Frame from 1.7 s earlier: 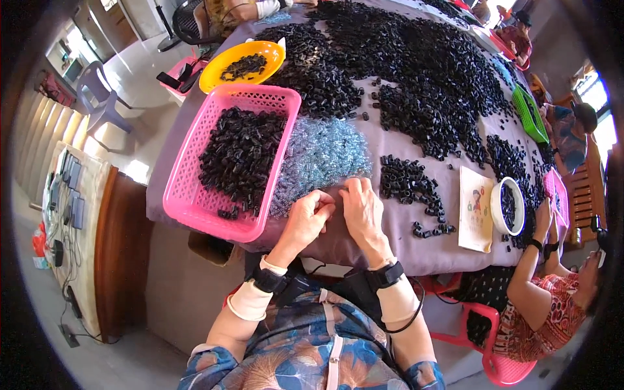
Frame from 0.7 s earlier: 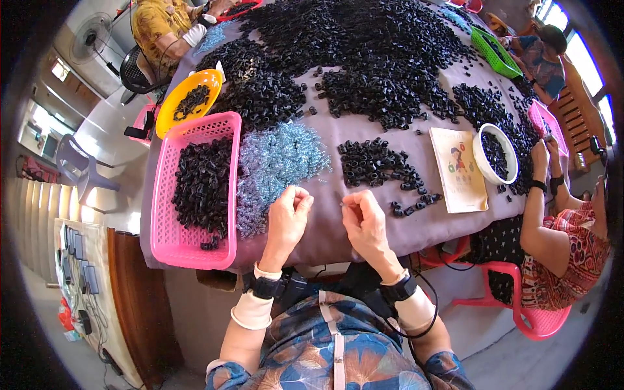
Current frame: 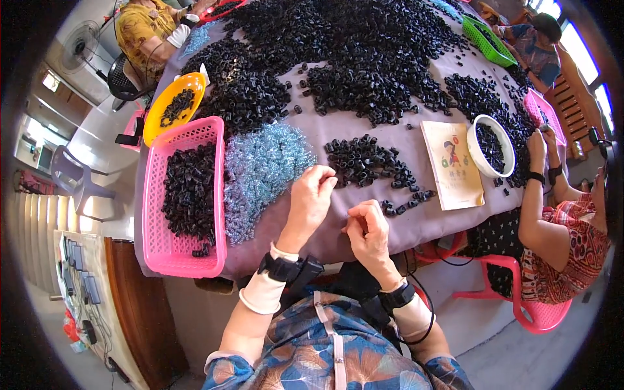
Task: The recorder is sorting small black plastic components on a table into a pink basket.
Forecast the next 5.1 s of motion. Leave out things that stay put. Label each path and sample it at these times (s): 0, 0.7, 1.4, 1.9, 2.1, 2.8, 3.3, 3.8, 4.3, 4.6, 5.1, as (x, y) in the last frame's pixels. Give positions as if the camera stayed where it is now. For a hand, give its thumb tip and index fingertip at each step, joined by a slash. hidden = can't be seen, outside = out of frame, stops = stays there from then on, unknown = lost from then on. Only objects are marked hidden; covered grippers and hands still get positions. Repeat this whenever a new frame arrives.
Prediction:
left hand: (333, 183)/(333, 174) (335, 212)/(340, 201) (338, 216)/(340, 205) (337, 219)/(337, 211) (336, 221)/(338, 212) (340, 222)/(339, 211) (343, 221)/(342, 210) (345, 221)/(344, 211) (342, 215)/(342, 209) (336, 212)/(339, 203) (327, 206)/(331, 202)
right hand: (353, 219)/(353, 215) (347, 216)/(349, 212) (349, 218)/(351, 212) (347, 216)/(350, 211) (348, 216)/(348, 211) (344, 218)/(341, 214) (347, 216)/(350, 211) (348, 214)/(350, 210) (346, 191)/(339, 181) (347, 192)/(338, 181) (341, 212)/(342, 205)

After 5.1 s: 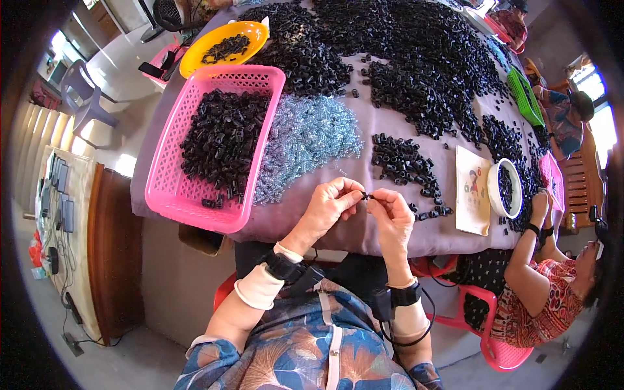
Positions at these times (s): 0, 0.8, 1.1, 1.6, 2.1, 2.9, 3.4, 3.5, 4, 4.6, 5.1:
right hand: (370, 202)/(374, 195) (362, 207)/(370, 201) (358, 207)/(367, 199) (348, 207)/(349, 189) (350, 207)/(353, 192) (355, 203)/(367, 200) (358, 202)/(362, 198) (360, 202)/(362, 199) (356, 203)/(361, 203) (353, 206)/(352, 189) (356, 201)/(351, 197)

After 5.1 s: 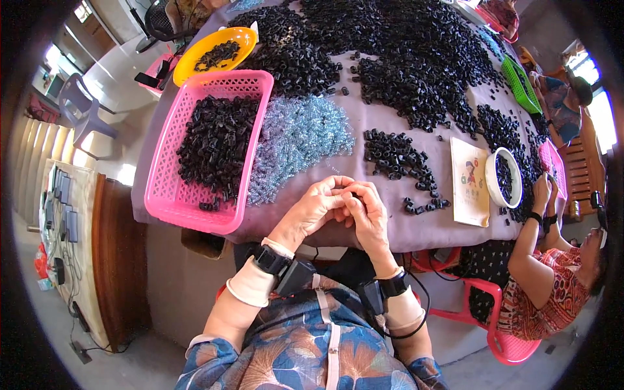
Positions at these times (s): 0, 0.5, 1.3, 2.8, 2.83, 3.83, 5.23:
left hand: (350, 196)/(353, 183) (325, 177)/(328, 173) (340, 186)/(341, 180) (360, 201)/(365, 190) (359, 202)/(365, 191) (359, 203)/(360, 196) (352, 184)/(355, 180)
right hand: (349, 198)/(345, 194) (351, 198)/(354, 184) (365, 191)/(367, 186) (374, 205)/(376, 200) (373, 205)/(375, 200) (368, 206)/(367, 201) (359, 193)/(361, 193)

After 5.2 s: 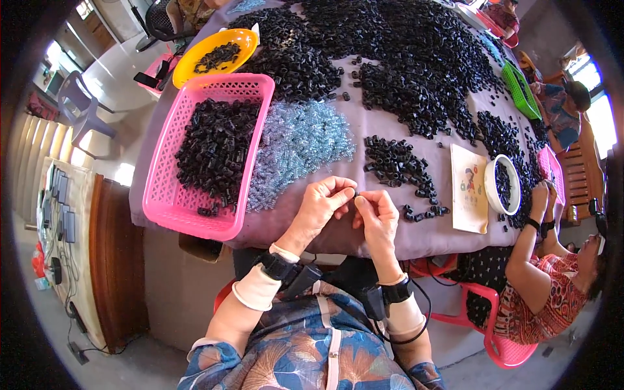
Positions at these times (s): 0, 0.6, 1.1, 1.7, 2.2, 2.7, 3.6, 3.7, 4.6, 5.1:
small black plastic component: (356, 193) (349, 191) (353, 195) (335, 184) (315, 172) hidden hidden hidden hidden hidden
left hand: (351, 190)/(355, 186) (349, 190)/(353, 184) (347, 191)/(348, 181) (347, 195)/(348, 181) (320, 178)/(317, 166) (304, 167)/(301, 156) (357, 210)/(358, 207) (357, 210)/(357, 207) (370, 169)/(369, 160) (359, 184)/(361, 173)
right hand: (358, 199)/(360, 199) (345, 200)/(349, 191) (345, 201)/(345, 186) (346, 199)/(343, 193) (366, 203)/(365, 198) (389, 188)/(391, 183) (438, 183)/(439, 179) (421, 185)/(422, 181) (381, 200)/(383, 194) (379, 198)/(381, 189)

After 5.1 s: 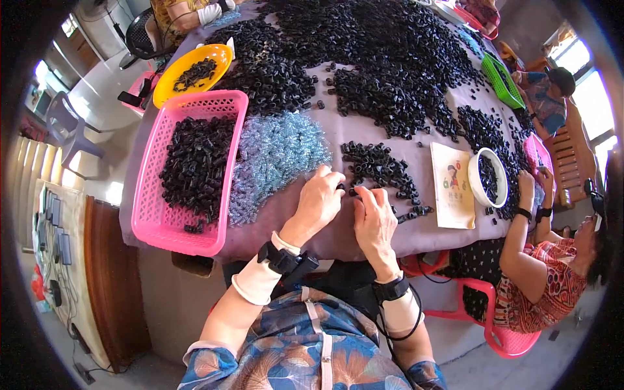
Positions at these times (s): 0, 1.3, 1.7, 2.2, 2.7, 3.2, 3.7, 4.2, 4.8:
small black plastic component: (340, 186) (337, 200) (333, 197) (306, 195) (304, 196) (326, 205) (333, 207) stops
left hand: (340, 191)/(341, 179) (338, 205)/(341, 196) (336, 204)/(338, 194) (311, 198)/(309, 190) (304, 199)/(308, 188) (324, 208)/(330, 200) (327, 203)/(331, 197) (329, 205)/(333, 203) (331, 203)/(334, 202)
right hand: (360, 203)/(362, 194) (379, 188)/(381, 189) (374, 187)/(378, 186) (325, 189)/(325, 185) (324, 191)/(326, 189) (339, 212)/(338, 207) (342, 217)/(344, 212) (336, 215)/(341, 212) (342, 215)/(345, 210)

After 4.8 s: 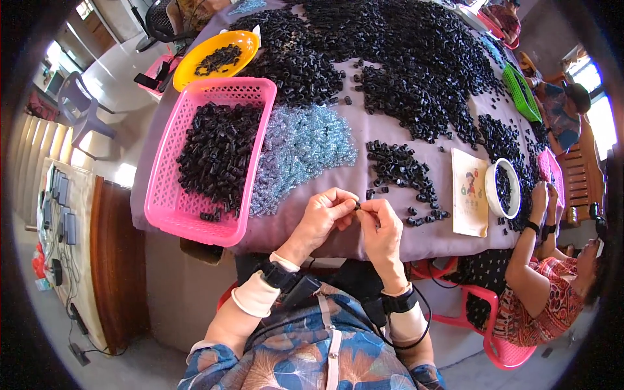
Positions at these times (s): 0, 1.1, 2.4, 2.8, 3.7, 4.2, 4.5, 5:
right hand: (363, 213)/(367, 209) (389, 197)/(387, 186) (365, 209)/(368, 208) (360, 214)/(366, 213) (350, 214)/(353, 198) (351, 213)/(354, 203) (350, 216)/(351, 195) (352, 213)/(354, 191)

